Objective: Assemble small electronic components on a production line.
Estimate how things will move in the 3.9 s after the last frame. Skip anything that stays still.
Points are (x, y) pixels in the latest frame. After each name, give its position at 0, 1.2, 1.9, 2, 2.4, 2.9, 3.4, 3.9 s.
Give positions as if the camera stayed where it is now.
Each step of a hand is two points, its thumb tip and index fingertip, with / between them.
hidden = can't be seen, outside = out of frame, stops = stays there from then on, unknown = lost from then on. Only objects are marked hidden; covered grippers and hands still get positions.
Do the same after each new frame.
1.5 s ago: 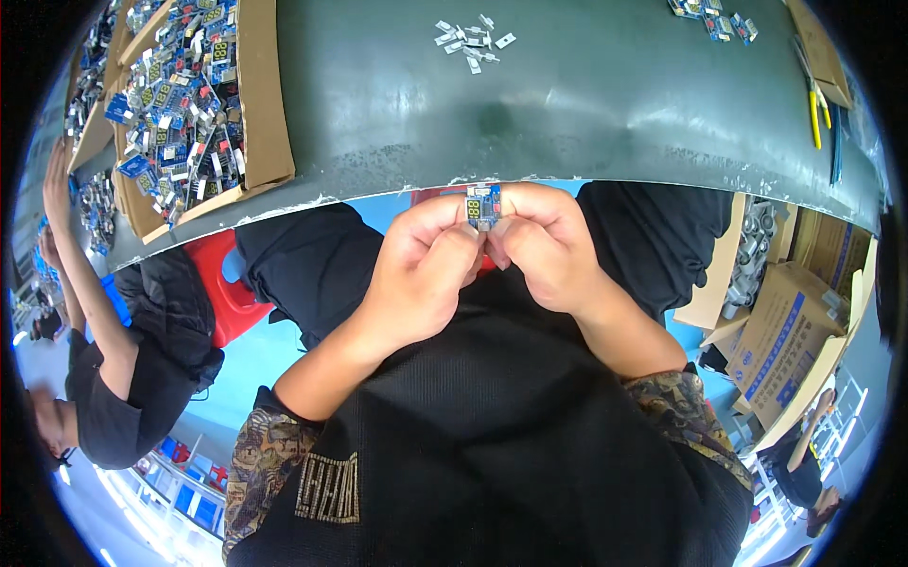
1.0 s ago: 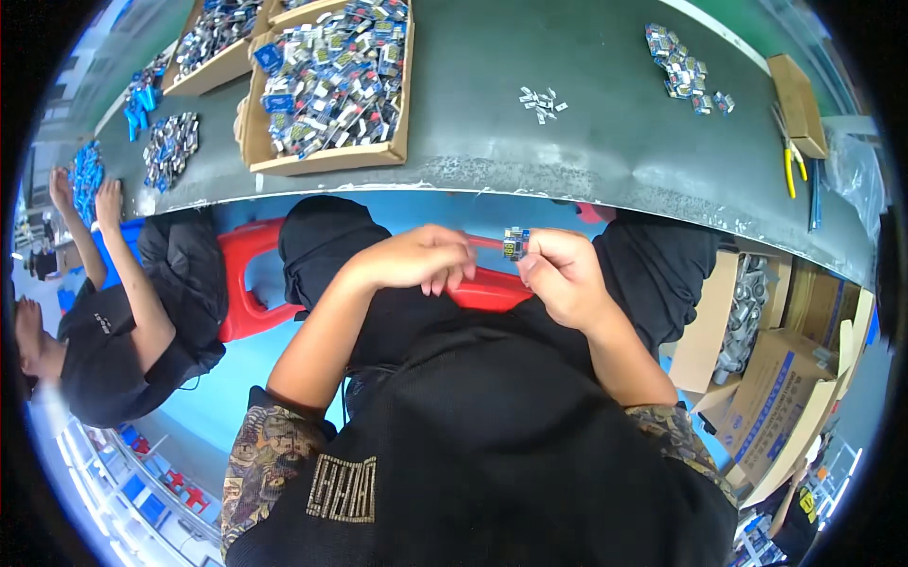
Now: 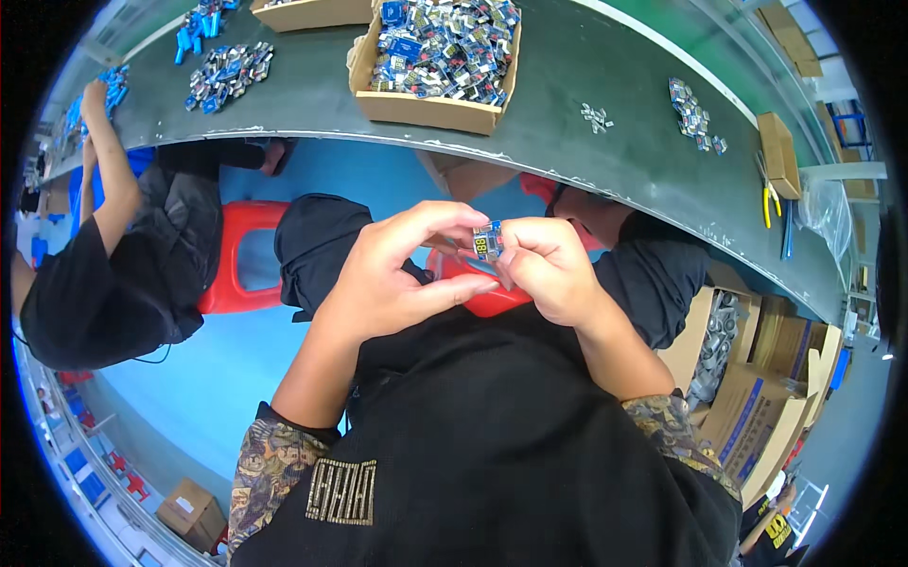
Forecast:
blue circuit board with digit display: (487, 242) outside hidden hidden hidden hidden hidden hidden
blue circuit board with digit display: hidden hidden hidden hidden hidden hidden (717, 127) (563, 223)
left hand: (483, 293)/(481, 219) (468, 264)/(458, 261) (473, 254)/(464, 256) (477, 253)/(468, 254) (466, 254)/(455, 261) (475, 268)/(465, 266) (467, 262)/(456, 264) (537, 247)/(548, 214)
right hand: (504, 253)/(515, 273) (484, 2)/(496, 11) (436, 93)/(437, 23) (442, 84)/(444, 21) (587, 73)/(589, 45) (705, 135)/(709, 129) (715, 126)/(717, 124) (569, 240)/(566, 212)

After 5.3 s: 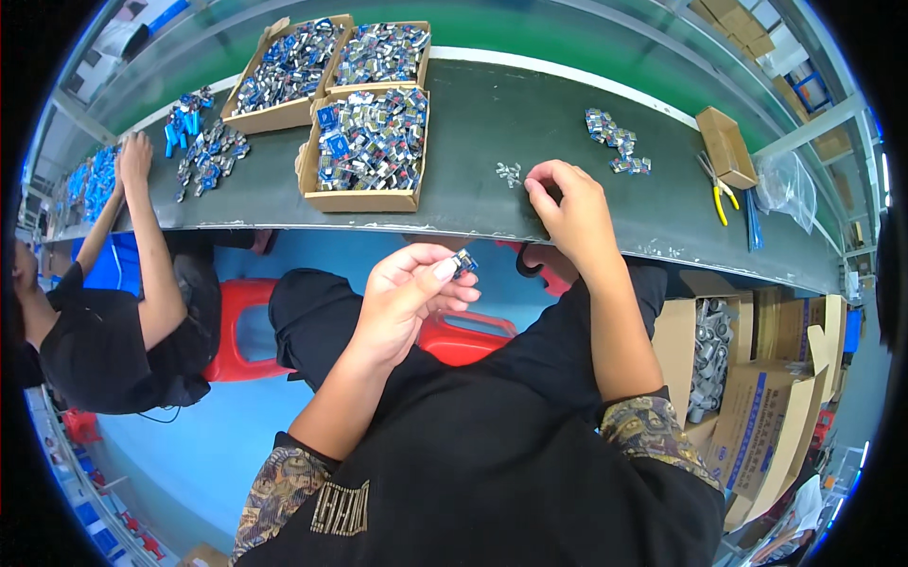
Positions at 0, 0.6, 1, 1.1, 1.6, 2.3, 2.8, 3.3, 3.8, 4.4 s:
blue circuit board with digit display: (464, 262) (466, 257) (479, 263) (481, 264) (478, 263) (479, 262) (470, 260) (473, 255) (474, 260) (495, 264)
tiny white plastic piece: hidden (476, 249) (490, 257) (492, 258) (488, 257) (489, 257) (480, 255) hidden hidden hidden
left hand: (441, 262)/(454, 256) (466, 269)/(466, 245) (478, 280)/(475, 254) (480, 280)/(478, 255) (476, 278)/(475, 254) (480, 277)/(477, 255) (473, 273)/(472, 253) (464, 261)/(466, 251) (472, 266)/(470, 254) (486, 278)/(481, 296)
right hand: (536, 185)/(538, 179) (499, 250)/(494, 238) (502, 262)/(496, 253) (504, 261)/(497, 253) (500, 264)/(495, 251) (503, 262)/(502, 255) (491, 264)/(487, 256) (488, 276)/(482, 280) (484, 279)/(486, 286) (506, 276)/(513, 290)

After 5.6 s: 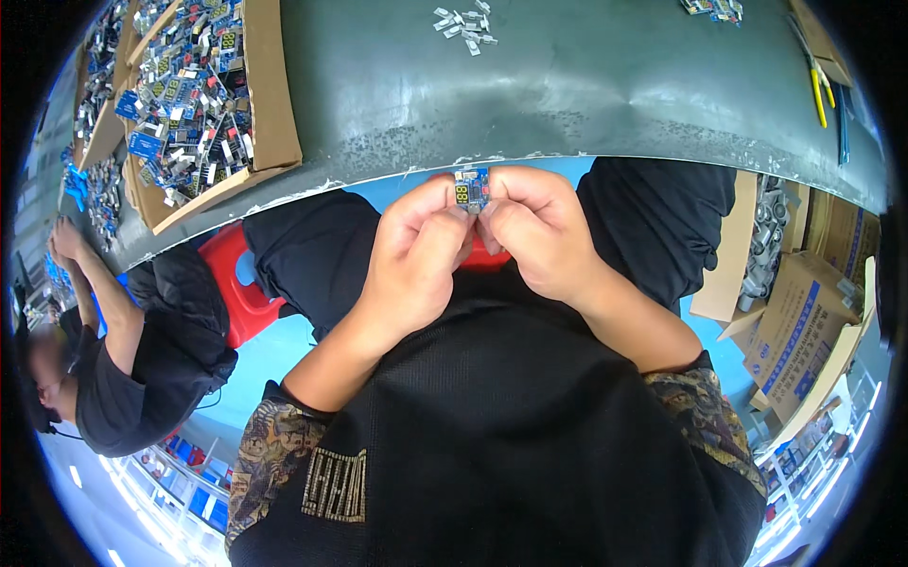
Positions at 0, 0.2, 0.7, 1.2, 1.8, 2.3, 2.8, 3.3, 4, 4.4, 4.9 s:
blue circuit board with digit display: (471, 189) (469, 188) (460, 182) (309, 185) hidden hidden hidden hidden hidden hidden hidden
blue circuit board with digit display: hidden hidden hidden hidden hidden hidden (572, 27) (532, 74) (492, 146) (432, 143) (417, 142)
left hand: (458, 203)/(488, 215) (459, 205)/(486, 220) (451, 199)/(482, 215) (433, 189)/(440, 193) (447, 245)/(443, 236) (589, 326)/(586, 297) (533, 109)/(544, 79) (529, 98)/(546, 70) (469, 142)/(479, 120) (418, 142)/(433, 126) (403, 149)/(420, 126)
right hand: (489, 206)/(497, 235) (488, 206)/(491, 233) (485, 200)/(470, 221) (339, 211)/(364, 217) (203, 120)/(233, 89) outside (665, 30)/(674, 12) (578, 126)/(567, 50) (526, 61)/(525, 35) (527, 64)/(530, 42) (525, 65)/(523, 42)

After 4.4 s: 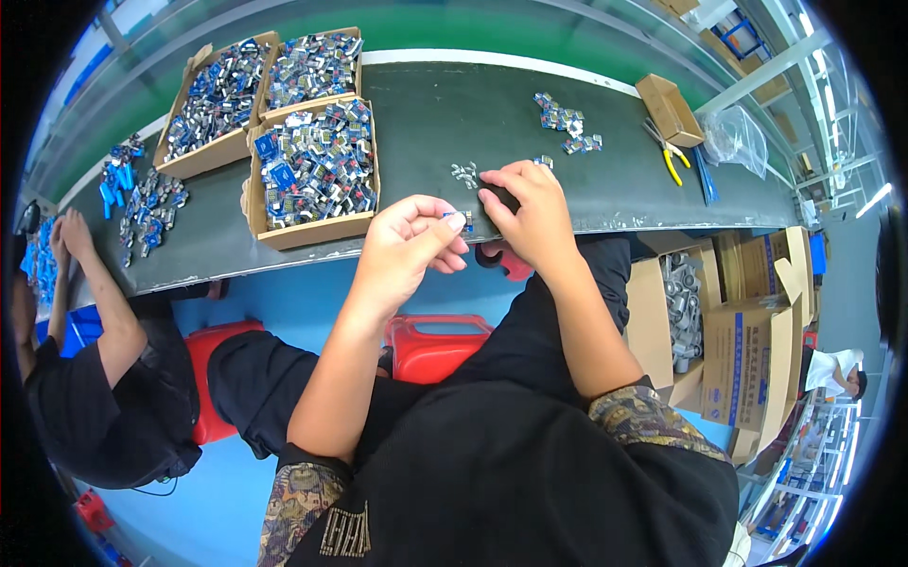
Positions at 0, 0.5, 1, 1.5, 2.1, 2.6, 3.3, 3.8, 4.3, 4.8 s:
blue circuit board with digit display: (458, 221) (454, 219) (465, 224) (470, 212) (470, 209) (466, 211) (480, 235) (464, 271) (451, 263) (454, 264)
left hand: (458, 215)/(456, 216) (454, 216)/(452, 214) (459, 219)/(462, 211) (464, 227)/(464, 209) (466, 223)/(466, 206) (462, 222)/(463, 207) (468, 245)/(470, 239) (461, 285)/(459, 294) (444, 278)/(450, 298) (448, 276)/(460, 291)
right hand: (491, 194)/(493, 184) (491, 195)/(489, 183) (497, 189)/(494, 181) (506, 198)/(488, 196) (501, 200)/(490, 196) (491, 205)/(478, 201) (496, 255)/(488, 249) (473, 284)/(478, 298) (462, 274)/(467, 290) (463, 276)/(462, 289)

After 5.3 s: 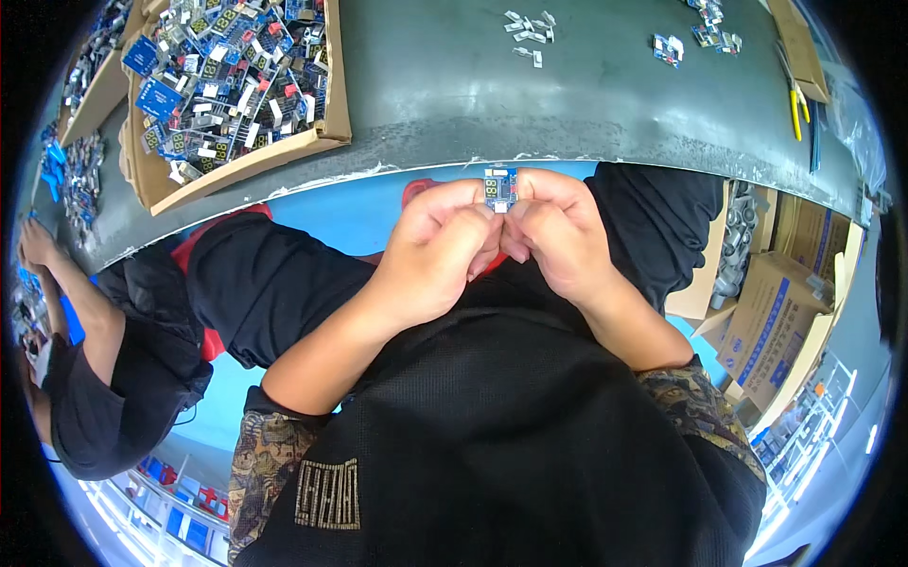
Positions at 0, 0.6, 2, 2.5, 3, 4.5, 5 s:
blue circuit board with digit display: (667, 50) (667, 50) (667, 50) (667, 50) (667, 50) (549, 131) (536, 91)
left hand: (488, 207)/(490, 239) (490, 206)/(506, 228) (445, 201)/(437, 197) (450, 204)/(445, 190) (471, 224)/(466, 200) (515, 144)/(535, 115) (513, 132)/(532, 86)
right hand: (517, 210)/(514, 231) (511, 202)/(508, 231) (189, 141)/(217, 120) (717, 65)/(721, 54) (707, 41)/(720, 36) (573, 32)/(557, 8) (592, 79)/(591, 72)

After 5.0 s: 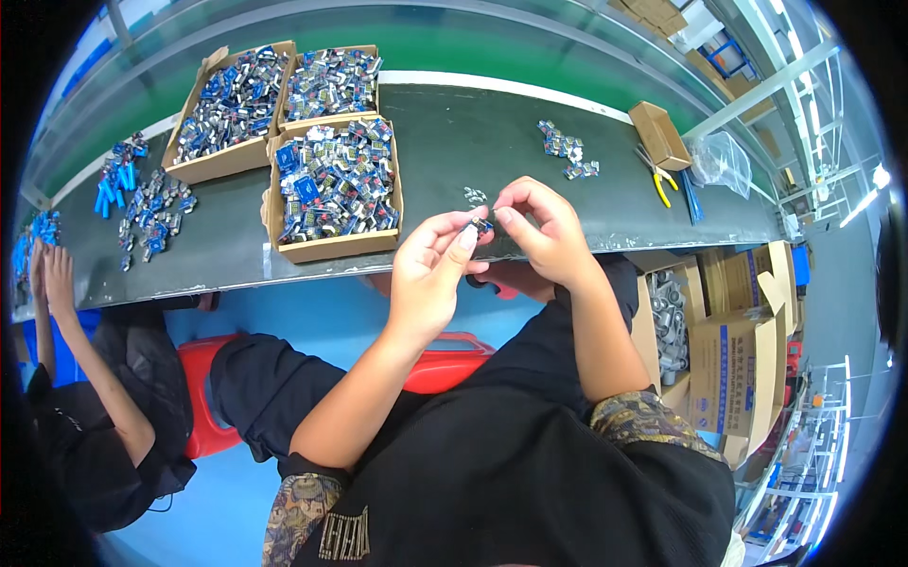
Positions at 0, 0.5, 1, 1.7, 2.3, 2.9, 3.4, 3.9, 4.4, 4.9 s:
blue circuit board with digit display: (480, 227) (515, 221) (506, 218) (508, 227) (495, 227) (462, 286) (459, 291) stops
tiny white plastic piece: (492, 211) (524, 205) (530, 210) (518, 220) hidden hidden hidden hidden hidden hidden
left hand: (472, 233)/(478, 218) (510, 222)/(514, 207) (511, 223)/(511, 209) (512, 238)/(512, 220) (498, 230)/(497, 226) (465, 295)/(459, 289) (456, 298)/(454, 315) (456, 303)/(457, 318) (456, 301)/(452, 316) (459, 297)/(464, 311)
right hand: (502, 211)/(502, 209) (538, 211)/(541, 204) (538, 216)/(533, 207) (530, 225)/(523, 221) (513, 250)/(507, 255) (475, 299)/(475, 313) (474, 297)/(475, 314) (475, 300)/(466, 316) (475, 296)/(467, 314) (476, 295)/(459, 306)

